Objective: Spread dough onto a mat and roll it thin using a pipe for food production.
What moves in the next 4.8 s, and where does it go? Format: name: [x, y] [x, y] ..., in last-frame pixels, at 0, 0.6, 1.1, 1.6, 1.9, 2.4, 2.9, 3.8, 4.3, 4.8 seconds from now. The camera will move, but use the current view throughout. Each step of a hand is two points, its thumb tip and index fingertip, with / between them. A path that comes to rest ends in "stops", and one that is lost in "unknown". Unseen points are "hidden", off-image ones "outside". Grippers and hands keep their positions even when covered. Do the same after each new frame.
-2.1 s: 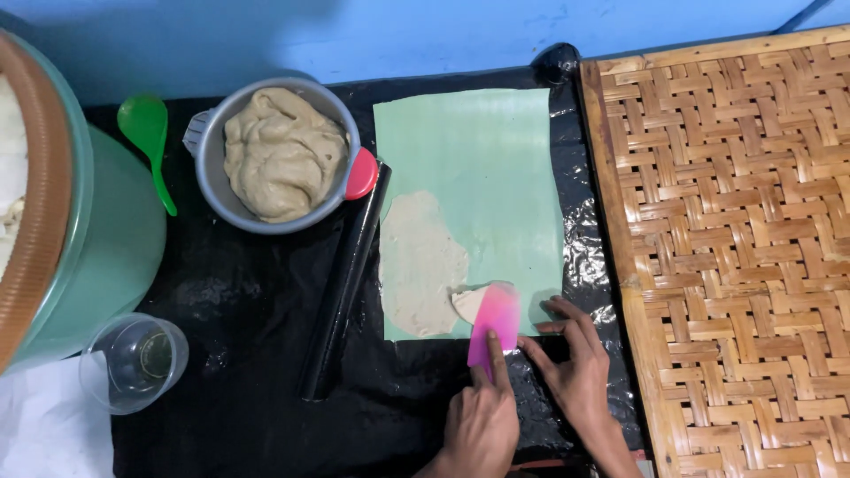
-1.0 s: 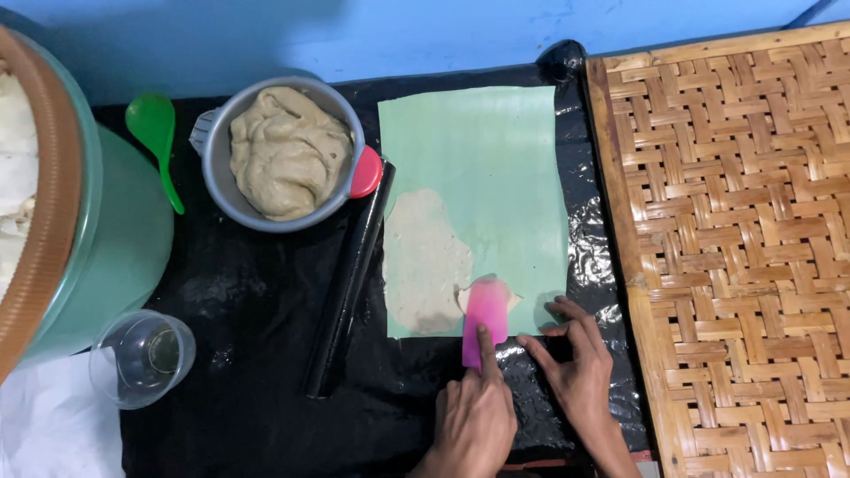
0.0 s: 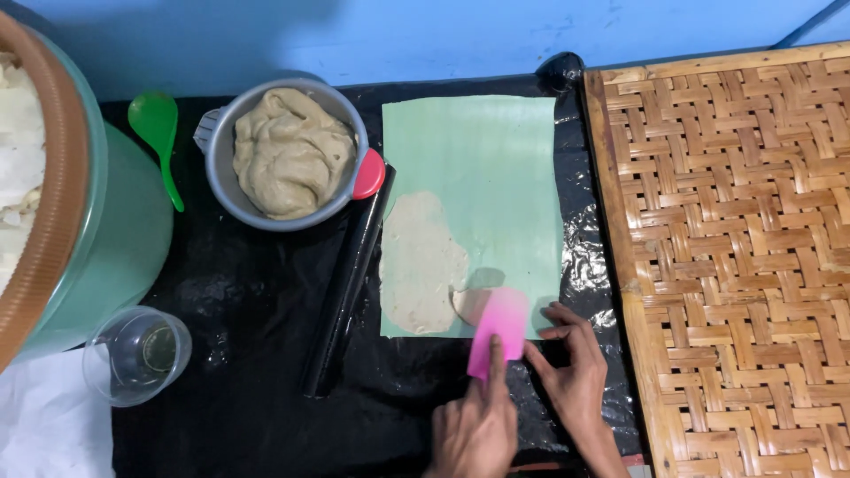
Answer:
pink plastic spatula: [490, 361] [388, 336] [294, 288] [297, 297] stops
black rolling pipe: [348, 280] [348, 280] [348, 280] [401, 288] [449, 311] [463, 328] [465, 318] [472, 278] [459, 282] [446, 271]
beige dough portion: [479, 304] [478, 315] [478, 315] [478, 315] [478, 315] [478, 315] [475, 294] [471, 318] [453, 320] [453, 320]
left hand: [508, 405]/[491, 339] [406, 369]/[381, 312] [296, 316]/[292, 282] [388, 335]/[357, 301] [417, 338]/[416, 296] [436, 351]/[442, 313] [463, 322]/[436, 271] [457, 302]/[452, 260] [430, 289]/[441, 267] [413, 283]/[431, 257]
right hand: [524, 345]/[547, 334] [518, 349]/[541, 324] [536, 348]/[532, 324] [545, 348]/[530, 326] [567, 364]/[552, 346] [525, 346]/[533, 311] [527, 320]/[533, 280] [538, 215]/[556, 196] [528, 293]/[536, 272] [508, 293]/[517, 251]

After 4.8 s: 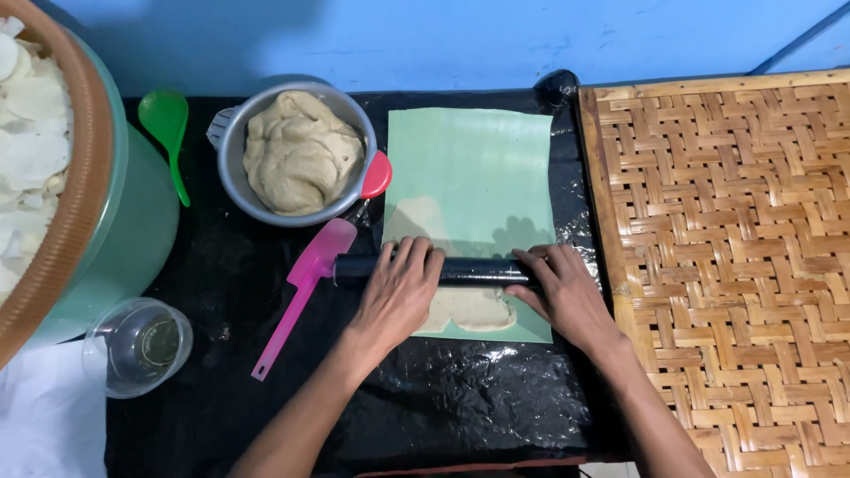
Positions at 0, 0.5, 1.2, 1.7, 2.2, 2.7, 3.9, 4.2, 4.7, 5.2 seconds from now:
black rolling pipe: [448, 271] [455, 309] [460, 285] [466, 318] [465, 282] [466, 314] [464, 328] [463, 304] [459, 282] [458, 312]
beige dough portion: [481, 308] [481, 308] [481, 302] [474, 290] [474, 290] [474, 290] [474, 290] [474, 282] [467, 300] [467, 300]
left hand: [417, 281]/[434, 256] [420, 327]/[451, 286] [458, 314]/[450, 260] [432, 333]/[443, 300] [442, 303]/[446, 259] [429, 355]/[440, 305] [447, 346]/[432, 298] [452, 291]/[434, 244] [448, 303]/[436, 258] [432, 334]/[429, 301]
right hand: [508, 292]/[517, 251] [522, 319]/[529, 285] [524, 290]/[539, 242] [549, 343]/[550, 309] [531, 273]/[537, 258] [530, 332]/[547, 287] [529, 348]/[536, 307] [527, 298]/[536, 257] [533, 239]/[545, 221] [502, 329]/[521, 297]

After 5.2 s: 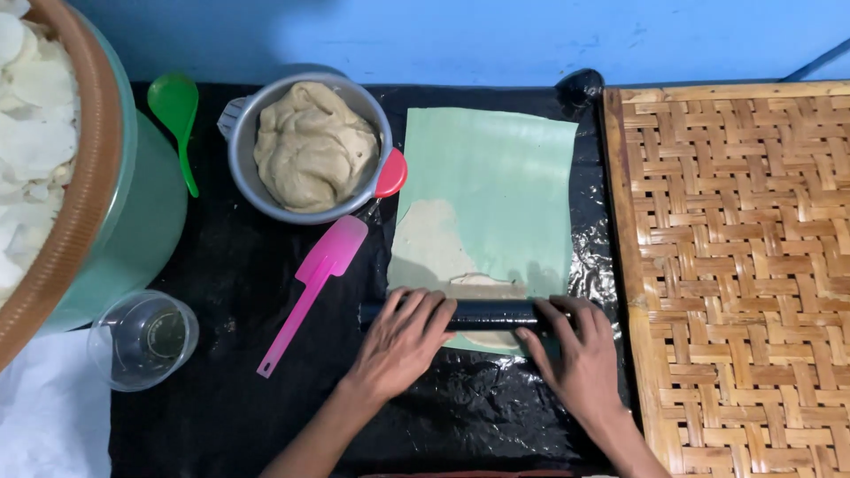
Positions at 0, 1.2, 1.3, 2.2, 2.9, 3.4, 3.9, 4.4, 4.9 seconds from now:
black rolling pipe: [478, 315] [479, 256] [476, 253] [494, 325] [496, 291] [495, 254] [500, 235] [498, 280] [497, 245]
light green mat: [483, 230] [483, 230] [483, 230] [484, 253] stops
beige dough portion: [487, 293] [495, 306] [493, 307] [493, 307] [491, 329] [489, 318] stops
left hand: [450, 336]/[449, 302] [474, 223]/[458, 190] [474, 257]/[463, 223] [466, 343]/[466, 311] [484, 282]/[466, 233] [486, 225]/[471, 182] [462, 261]/[464, 221] [464, 294]/[459, 249] [482, 224]/[465, 182]
right hand: [523, 334]/[544, 302] [540, 204]/[565, 170] [537, 196]/[570, 163] [572, 213]/[582, 171] [519, 288]/[535, 246] [524, 209]/[547, 176] [554, 189]/[551, 180] [517, 292]/[525, 257] [522, 220]/[539, 180]

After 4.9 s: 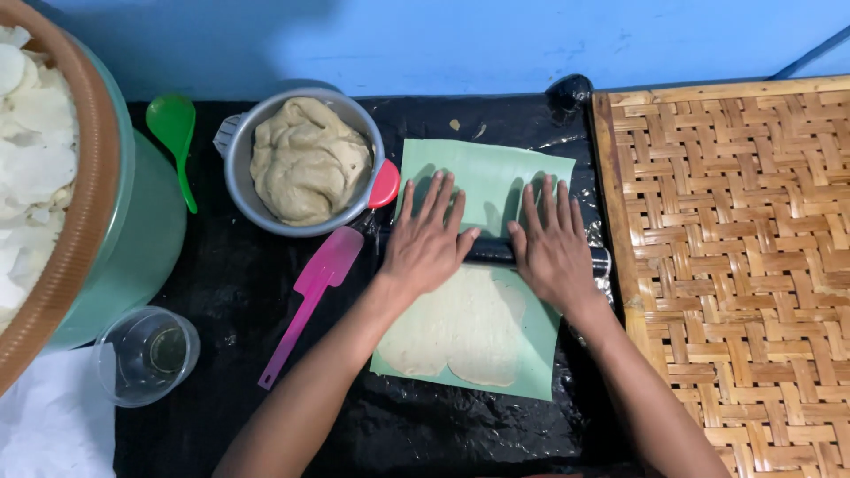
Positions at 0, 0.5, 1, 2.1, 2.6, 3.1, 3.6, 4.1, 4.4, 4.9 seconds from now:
pink plastic spatula: [311, 300] [311, 300] [311, 300] [271, 237] [298, 185] [320, 190] [317, 203] [314, 207] [337, 229] [470, 354]
black rolling pipe: [493, 251] [494, 223] [481, 268] [458, 267] stops
light green mat: [477, 266] [476, 268] [475, 246] stops
beige dough portion: [483, 324] [475, 306] stops
small beige dough lump: hidden hidden hidden hidden hidden [367, 157] [371, 158] [377, 160] [397, 177] [535, 334]
left hand: [475, 231]/[457, 190] [457, 242]/[461, 204] [433, 287]/[437, 251] [287, 239]/[277, 243] [303, 191]/[293, 163] [335, 177]/[327, 181] [337, 185]/[331, 184] [331, 185]/[323, 216] [347, 211]/[342, 237] [469, 370]/[476, 336]
right hand: [514, 226]/[530, 186] [527, 171]/[539, 144] [528, 141]/[532, 127] [384, 192]/[391, 158] [387, 193]/[400, 157] [383, 196]/[400, 157] [382, 197]/[400, 158] [384, 205]/[397, 165] [467, 277]/[477, 230] [546, 381]/[555, 356]

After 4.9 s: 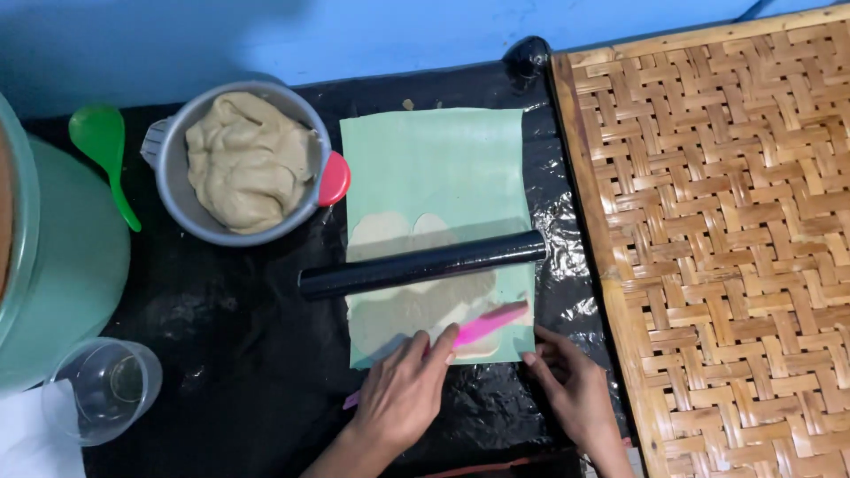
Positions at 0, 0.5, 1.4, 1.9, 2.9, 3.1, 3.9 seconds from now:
pink plastic spatula: [445, 345] [441, 336] [438, 296] [437, 315] [456, 356] [460, 352] [449, 374]
small beige dough lump: [514, 313] [528, 319] [512, 321] [503, 313] [493, 323] [495, 324] [482, 307]
left hand: [447, 360]/[451, 326] [417, 357]/[469, 318] [413, 304]/[471, 308] [427, 326]/[451, 303] [451, 394]/[447, 336] [457, 395]/[453, 334] [446, 370]/[439, 377]
right hand: [529, 358]/[537, 332] [533, 355]/[535, 329] [532, 357]/[532, 328] [533, 352]/[532, 325] [509, 360]/[514, 332] stops

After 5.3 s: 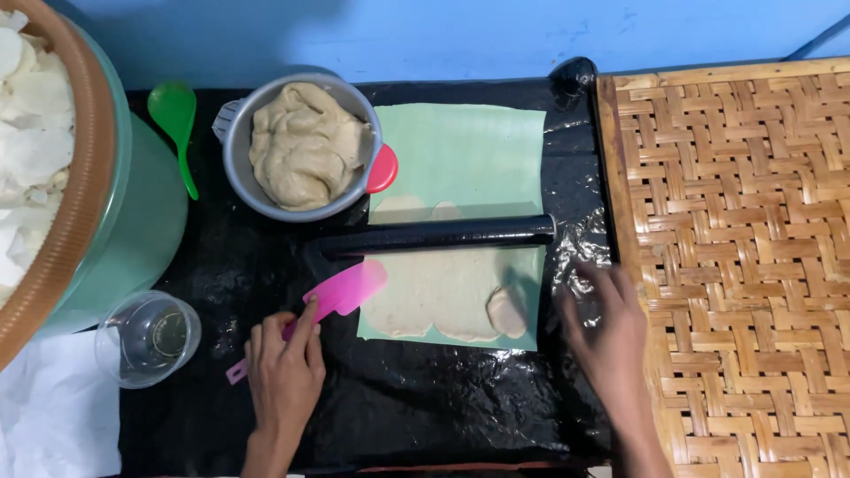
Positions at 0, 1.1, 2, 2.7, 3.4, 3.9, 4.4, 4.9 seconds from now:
black rolling pipe: [434, 235] [457, 331] [450, 282] [443, 322] [445, 335] [451, 303] [455, 295] [468, 336]
small beige dough lump: [506, 312] [506, 312] [502, 316] [501, 297] [501, 297] [501, 285] [508, 299] [508, 299]
left hand: [314, 332]/[313, 301] [451, 349]/[470, 309] [483, 248]/[457, 209] [478, 345]/[480, 304] [493, 354]/[471, 295] [502, 285]/[472, 233] [473, 319]/[473, 277] [495, 359]/[489, 319]
right hand: [563, 291]/[577, 263] [541, 352]/[553, 310] [542, 231]/[567, 200] [547, 315]/[553, 294] [535, 326]/[548, 287] [545, 261]/[568, 232] [573, 231]/[567, 229] [546, 337]/[559, 311]

